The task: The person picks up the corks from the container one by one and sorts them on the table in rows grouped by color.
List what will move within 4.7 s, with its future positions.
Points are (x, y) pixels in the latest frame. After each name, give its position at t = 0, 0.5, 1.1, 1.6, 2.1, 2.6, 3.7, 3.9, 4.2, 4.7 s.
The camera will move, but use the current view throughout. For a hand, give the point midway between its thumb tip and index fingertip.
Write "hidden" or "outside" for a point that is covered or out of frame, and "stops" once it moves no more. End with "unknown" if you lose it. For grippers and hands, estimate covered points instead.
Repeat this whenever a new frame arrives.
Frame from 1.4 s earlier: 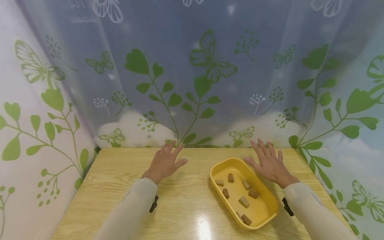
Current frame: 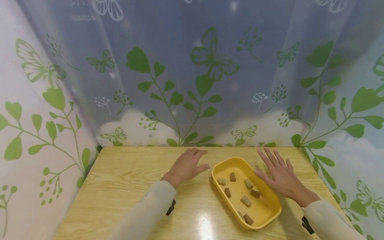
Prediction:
brown cork: (233, 177) (233, 177) (233, 177) (233, 177) (233, 177) (233, 176) (235, 172) (234, 171) (227, 167) (207, 165)
left hand: (208, 157) (213, 160) (224, 166) (230, 169) (233, 170) (234, 172) (236, 170) (234, 169) (227, 168) (208, 162)
right hand: (253, 158) (255, 166) (253, 178) (251, 184) stops

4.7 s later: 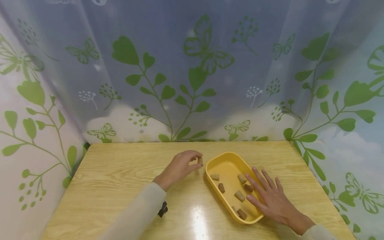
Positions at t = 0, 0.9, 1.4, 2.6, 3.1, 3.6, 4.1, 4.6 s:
brown cork: (200, 161) (171, 167) (158, 170) (155, 173) (155, 173) (155, 173) hidden hidden
left hand: (202, 159) (173, 164) (162, 166) (158, 170) (158, 169) (159, 169) (164, 164) (178, 164)

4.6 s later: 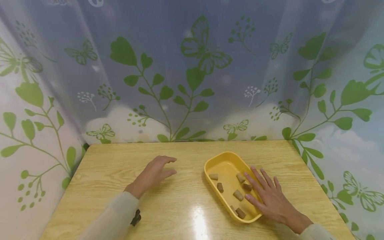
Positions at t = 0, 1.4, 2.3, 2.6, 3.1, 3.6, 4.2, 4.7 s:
light tan cork: (214, 176) (214, 176) hidden hidden (220, 169) (220, 165) (206, 159) (194, 160)
left hand: (177, 164) (213, 166) (220, 175) (220, 176) (224, 171) (223, 166) (209, 158) (196, 159)

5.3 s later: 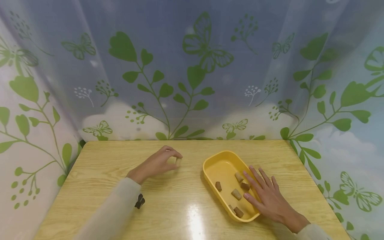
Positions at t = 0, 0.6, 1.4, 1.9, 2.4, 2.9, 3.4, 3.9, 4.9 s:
light tan cork: (178, 162) (164, 167) (162, 170) (162, 171) (162, 171) hidden hidden hidden (162, 171)
left hand: (181, 161) (167, 165) (165, 168) (166, 168) (167, 167) (173, 164) (185, 161) (200, 162) (219, 176)

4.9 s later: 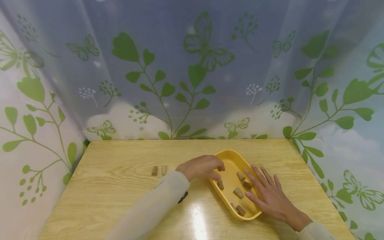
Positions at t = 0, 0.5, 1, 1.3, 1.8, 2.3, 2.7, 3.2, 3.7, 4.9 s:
brown cork: (220, 185) (220, 185) (221, 185) (221, 185) (227, 184) (228, 173) (210, 161) (191, 158) (179, 165) (173, 170)
left hand: (221, 175) (221, 180) (220, 182) (219, 183) (225, 182) (226, 173) (211, 160) (193, 157) (181, 162) (175, 167)

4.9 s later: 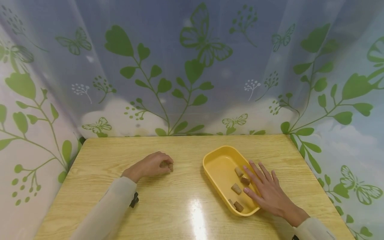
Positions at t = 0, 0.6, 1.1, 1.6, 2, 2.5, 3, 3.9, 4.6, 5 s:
left hand: (173, 164) (173, 164) (173, 164) (176, 161) (182, 158) (191, 157) (209, 159) (231, 175) (237, 183) (236, 185)

